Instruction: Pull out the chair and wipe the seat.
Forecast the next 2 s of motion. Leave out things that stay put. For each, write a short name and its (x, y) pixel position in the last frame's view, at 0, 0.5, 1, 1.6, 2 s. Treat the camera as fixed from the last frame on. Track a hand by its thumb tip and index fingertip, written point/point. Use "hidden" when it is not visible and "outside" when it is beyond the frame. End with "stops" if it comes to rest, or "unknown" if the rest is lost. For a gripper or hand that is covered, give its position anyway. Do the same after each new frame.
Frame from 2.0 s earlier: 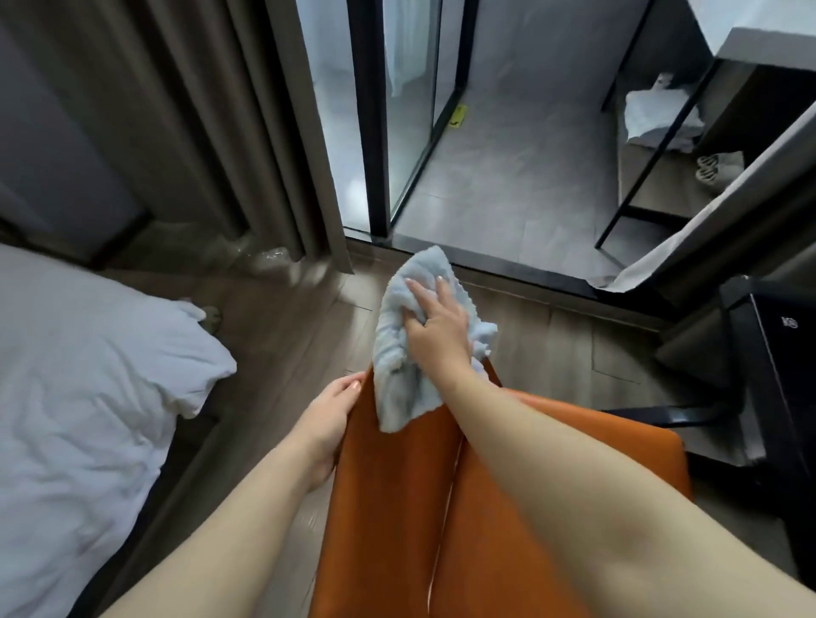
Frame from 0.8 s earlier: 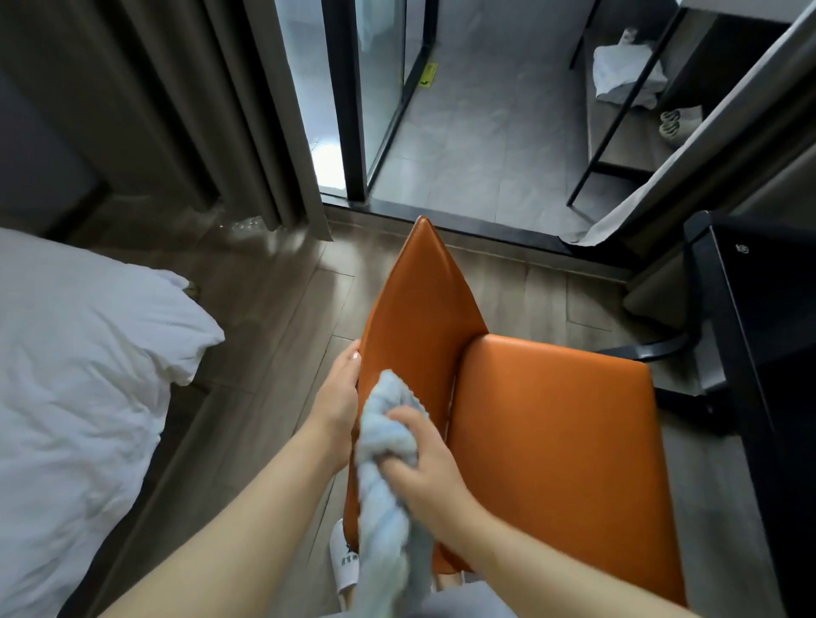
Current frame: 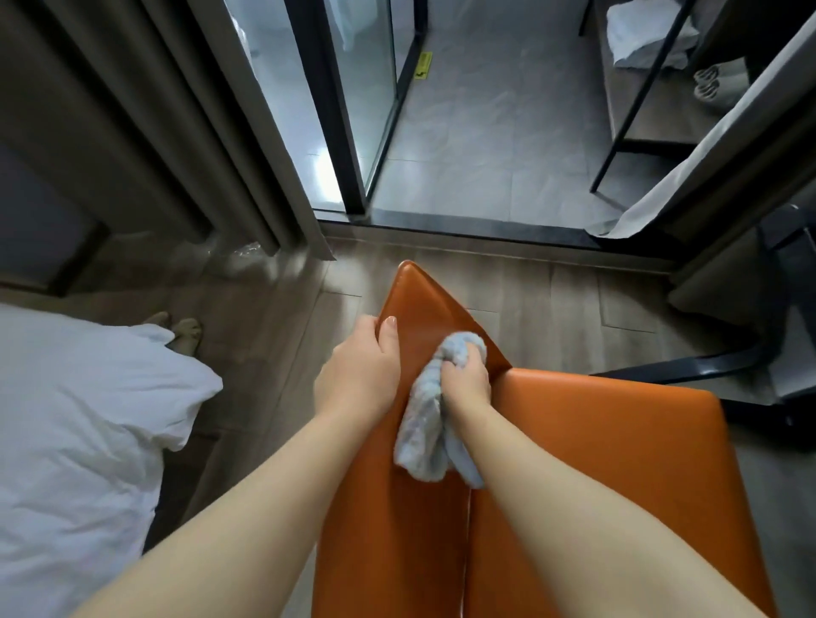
light blue cleaning cloth: (436, 410) (442, 427) (437, 468) (459, 406) (480, 506)
left hand: (387, 313)/(385, 334) (386, 324)/(375, 332) (398, 339)/(372, 326) stops
right hand: (453, 355)/(445, 351) (449, 371)/(446, 366) (442, 406)/(447, 394) (467, 360)/(464, 365) (468, 444)/(463, 451)

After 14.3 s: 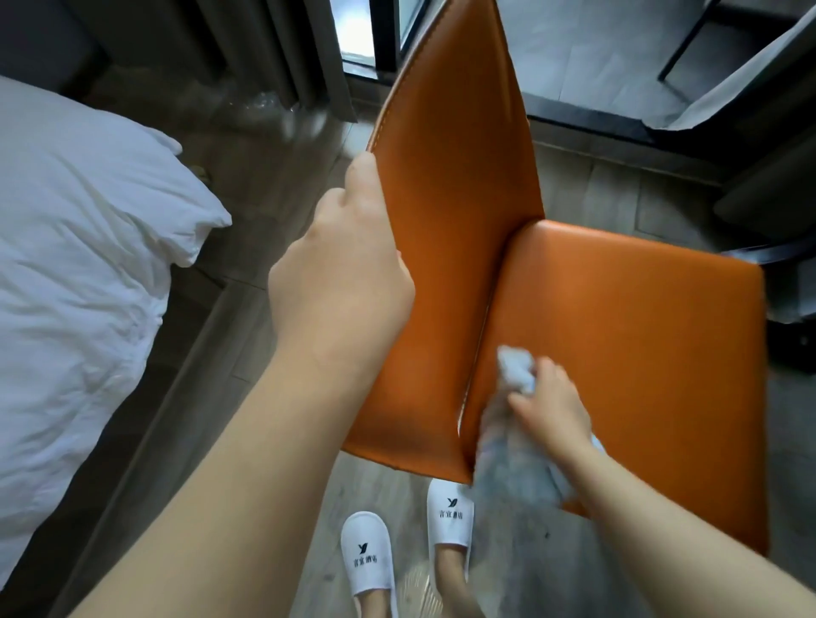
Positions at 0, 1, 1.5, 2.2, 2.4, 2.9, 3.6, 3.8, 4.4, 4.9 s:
light blue cleaning cloth: (520, 433) (529, 252) (533, 319) outside (535, 552) (392, 367) (432, 389) (460, 397) (468, 236) (472, 113)
left hand: (385, 227)/(356, 130) (402, 145)/(386, 52) (401, 144)/(385, 70) (410, 182)/(381, 65) (399, 211)/(368, 99) (323, 262)/(387, 244) (271, 234)/(349, 271) (330, 218)/(370, 246) (322, 122)/(348, 106) (372, 3)/(397, 6)
right hand: (519, 387)/(529, 372) (491, 244)/(522, 202) (478, 335)/(482, 305) outside (527, 525)/(519, 506) (360, 387)/(377, 304) (430, 359)/(412, 338) (493, 344)/(477, 331) (504, 177)/(486, 164) (512, 70)/(504, 65)

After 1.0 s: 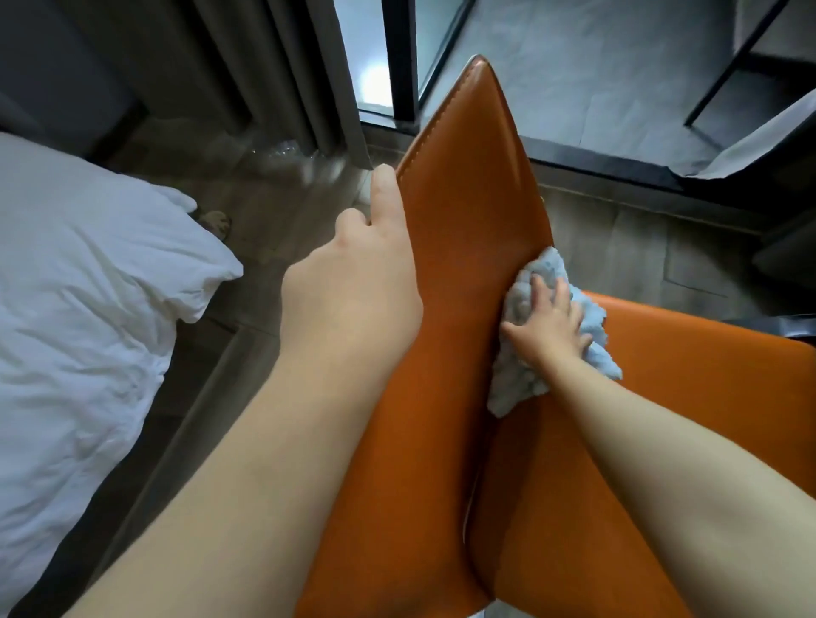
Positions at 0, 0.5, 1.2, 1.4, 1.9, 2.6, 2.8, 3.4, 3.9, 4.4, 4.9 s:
light blue cleaning cloth: (546, 331) (551, 404) outside outside outside (419, 555) (453, 565) (469, 355) (476, 211) (629, 88) (651, 171)
left hand: (395, 251)/(378, 157) (394, 250)/(378, 172) (401, 297)/(368, 178) (386, 334)/(350, 218) (266, 461)/(354, 419) (222, 392)/(319, 422) (293, 372)/(345, 392) (305, 231)/(335, 212) (367, 99)/(395, 100) outside (712, 154)/(726, 144)
right hand: (503, 322)/(537, 275) (489, 419)/(493, 383) outside outside outside/(331, 522) (417, 518)/(397, 486) (495, 498)/(475, 479) (511, 288)/(489, 274) (520, 169)/(512, 160) (781, 62)/(733, 76) (775, 210)/(755, 205)

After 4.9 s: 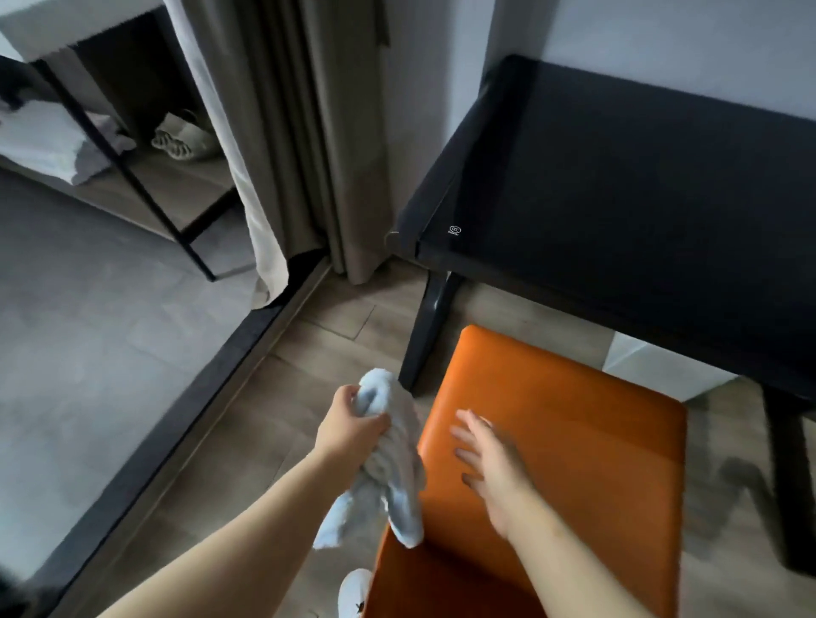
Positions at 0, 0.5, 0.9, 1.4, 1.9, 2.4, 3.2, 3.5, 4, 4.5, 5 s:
light blue cleaning cloth: (380, 459) (438, 392) (455, 335) (415, 446) (390, 462) (385, 436) (395, 477) (393, 529) outside outside outside
left hand: (384, 414)/(367, 389) (443, 375)/(431, 353) (478, 335)/(472, 310) (427, 421)/(422, 406) (390, 440)/(384, 419) (412, 462)/(415, 442) (394, 482)/(405, 474) (393, 530)/(420, 528) (369, 597)/(405, 582) outside outside
right hand: (462, 411)/(447, 413) (497, 393)/(502, 365) (495, 396)/(497, 366) (488, 401)/(496, 366) (509, 397)/(506, 372) (536, 449)/(539, 424) (490, 453)/(492, 430) (478, 487)/(477, 463) (482, 526)/(479, 505) outside outside

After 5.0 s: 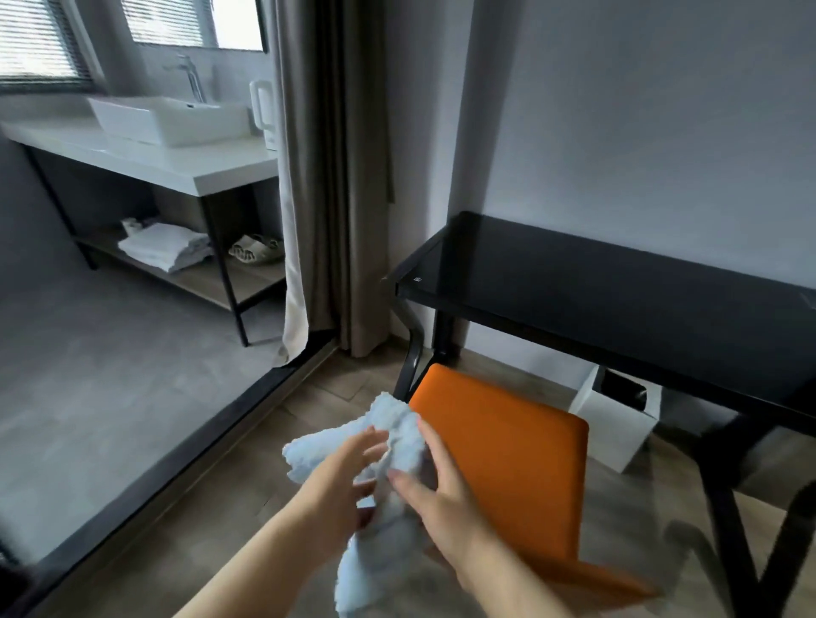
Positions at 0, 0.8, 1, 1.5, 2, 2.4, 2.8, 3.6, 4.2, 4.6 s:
light blue cleaning cloth: (372, 484) (392, 497) (400, 504) (410, 519) (377, 494) (451, 542) (549, 584) outside outside outside
left hand: (382, 432)/(397, 438) (325, 445)/(347, 421) (323, 441)/(341, 428) (318, 454)/(336, 435) (299, 445)/(309, 421) (377, 465)/(398, 458) (446, 527)/(450, 525) (456, 529)/(462, 521) (479, 543)/(487, 525) (481, 542)/(491, 529)
right hand: (381, 474)/(403, 420) (366, 514)/(372, 478) (363, 523)/(379, 491) (388, 496)/(406, 458) (363, 462)/(357, 431) (413, 526)/(408, 507) (519, 573)/(493, 536) outside/(614, 591) outside/(595, 593) outside/(630, 569)

